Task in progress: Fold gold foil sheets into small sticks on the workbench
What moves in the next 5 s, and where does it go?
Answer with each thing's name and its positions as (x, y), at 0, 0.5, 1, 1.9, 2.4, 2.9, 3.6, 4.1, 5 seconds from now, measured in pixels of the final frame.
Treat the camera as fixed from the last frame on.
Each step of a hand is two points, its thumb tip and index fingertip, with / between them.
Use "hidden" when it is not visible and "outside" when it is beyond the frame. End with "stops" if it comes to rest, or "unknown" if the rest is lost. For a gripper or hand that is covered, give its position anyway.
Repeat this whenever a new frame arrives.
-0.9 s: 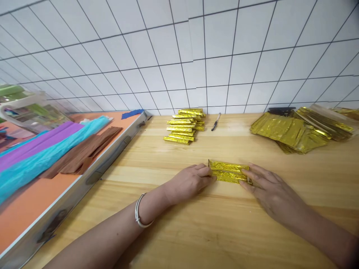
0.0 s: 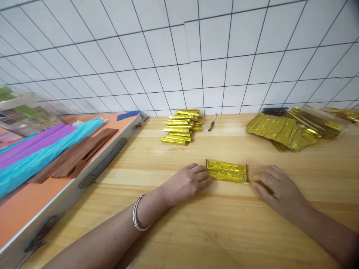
left hand: (207, 184)/(213, 180) (207, 182)/(213, 179) (207, 182)/(213, 179) (206, 179)/(212, 177) (205, 177)/(210, 177) (202, 176)/(209, 178) (205, 176)/(209, 175) stops
right hand: (256, 184)/(253, 183) (253, 187)/(248, 186) (253, 182)/(251, 184) (251, 182)/(247, 180) (248, 184)/(247, 181) (253, 185)/(247, 181) (252, 183)/(248, 182) (252, 183)/(247, 180) (255, 185)/(249, 183)

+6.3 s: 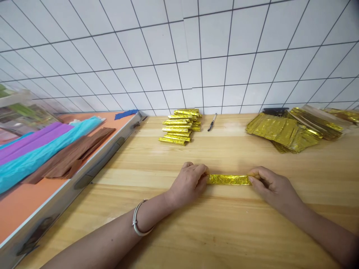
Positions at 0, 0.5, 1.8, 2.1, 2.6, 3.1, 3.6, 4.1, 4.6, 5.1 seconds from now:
gold foil sheet: (228, 180) (228, 180) (229, 183) (231, 182) (232, 180) (231, 181) (233, 192) (229, 201) (231, 203) (232, 205)
left hand: (205, 177)/(207, 180) (206, 176)/(206, 179) (202, 182)/(208, 183) (201, 183)/(208, 185) (210, 179)/(209, 174) (218, 188)/(214, 183) (225, 199)/(222, 192) (230, 209)/(233, 202) (231, 211)/(234, 201) (228, 210)/(231, 206)
right hand: (251, 179)/(251, 181) (252, 179)/(249, 182) (251, 184)/(246, 174) (254, 186)/(248, 180) (258, 185)/(254, 182) (253, 187)/(246, 177) (248, 197)/(238, 195) (241, 207)/(235, 204) (241, 208)/(235, 205) (241, 210)/(236, 208)

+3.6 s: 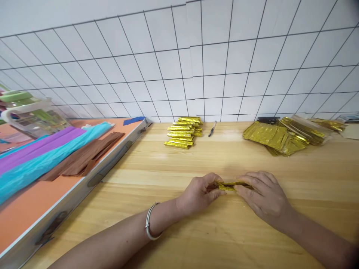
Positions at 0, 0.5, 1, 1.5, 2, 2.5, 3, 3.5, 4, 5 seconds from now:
gold foil sheet: (231, 186) (228, 193) (230, 195) (230, 196) (230, 191) (232, 187) (235, 191) (248, 180) (246, 177) (243, 181)
left hand: (225, 192)/(222, 187) (229, 200)/(231, 194) (229, 201)/(233, 194) (228, 199)/(230, 199) (216, 191)/(225, 187) (218, 188)/(225, 183) (230, 194)/(228, 191) (231, 186)/(232, 186) (232, 182)/(231, 182) (236, 184)/(232, 184)
right hand: (244, 191)/(236, 189) (238, 198)/(233, 195) (239, 199)/(234, 196) (238, 201)/(234, 198) (243, 196)/(240, 194) (247, 191)/(245, 193) (246, 192)/(244, 196) (256, 181)/(256, 173) (259, 178)/(258, 174) (253, 186)/(253, 181)

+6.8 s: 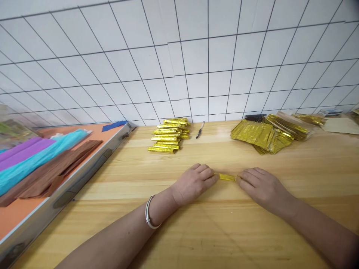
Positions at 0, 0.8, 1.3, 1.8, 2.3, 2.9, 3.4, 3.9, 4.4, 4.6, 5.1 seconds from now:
gold foil sheet: (227, 177) (216, 183) (215, 181) (214, 180) (211, 181) (211, 181) (214, 181) (217, 182) (218, 181) (220, 181) (221, 185)
left hand: (212, 183)/(219, 179) (213, 201)/(217, 198) (215, 207)/(220, 188) (210, 204)/(215, 185) (206, 198)/(209, 186) (207, 198)/(210, 180) (195, 184)/(202, 181) (206, 195)/(209, 176) (197, 182)/(202, 175) (198, 182)/(200, 177) (197, 190)/(200, 186)
right hand: (243, 184)/(236, 184) (236, 195)/(232, 188) (226, 208)/(219, 184) (222, 205)/(218, 184) (224, 205)/(215, 182) (224, 203)/(214, 181) (239, 192)/(227, 181) (243, 188)/(234, 184) (242, 190)/(235, 184) (242, 188)/(236, 182) (242, 178)/(236, 176)

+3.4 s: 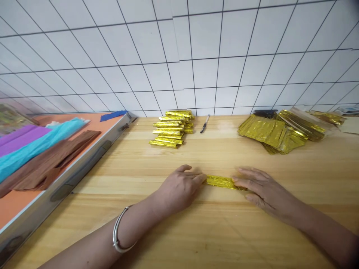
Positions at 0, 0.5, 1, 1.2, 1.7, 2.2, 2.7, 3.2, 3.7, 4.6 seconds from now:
gold foil sheet: (220, 182) (224, 182) (225, 182) (227, 182) (229, 187) (231, 186) (225, 178) (223, 177) (223, 174) (224, 177)
left hand: (201, 184)/(208, 180) (212, 197)/(216, 176) (203, 182)/(207, 174) (203, 182)/(205, 176) (203, 191)/(206, 186) (210, 197)/(219, 190) (208, 190)/(215, 186) (207, 192)/(213, 186) (206, 188)/(214, 185) (207, 189)/(210, 186)
right hand: (247, 195)/(235, 182) (252, 191)/(242, 186) (251, 193)/(243, 185) (251, 192)/(245, 184) (252, 181)/(245, 177) (250, 177)/(246, 173) (251, 187)/(246, 181) (250, 186)/(243, 184) (249, 185)/(242, 181) (251, 186)/(242, 185)

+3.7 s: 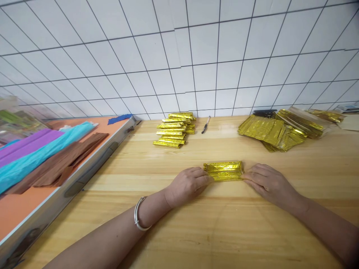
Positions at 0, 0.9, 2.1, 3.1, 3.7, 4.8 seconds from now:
gold foil sheet: (223, 171) (224, 174) (225, 172) (226, 173) (227, 178) (227, 183)
left hand: (208, 183)/(215, 181) (209, 184)/(211, 182) (206, 182)/(211, 179) (207, 178)/(209, 180) (208, 182)/(208, 185) (206, 184)/(206, 185)
right hand: (249, 181)/(242, 177) (251, 181)/(242, 181) (248, 180)/(245, 181) (246, 181)/(244, 182) (246, 182)/(251, 187) (246, 187)/(252, 190)

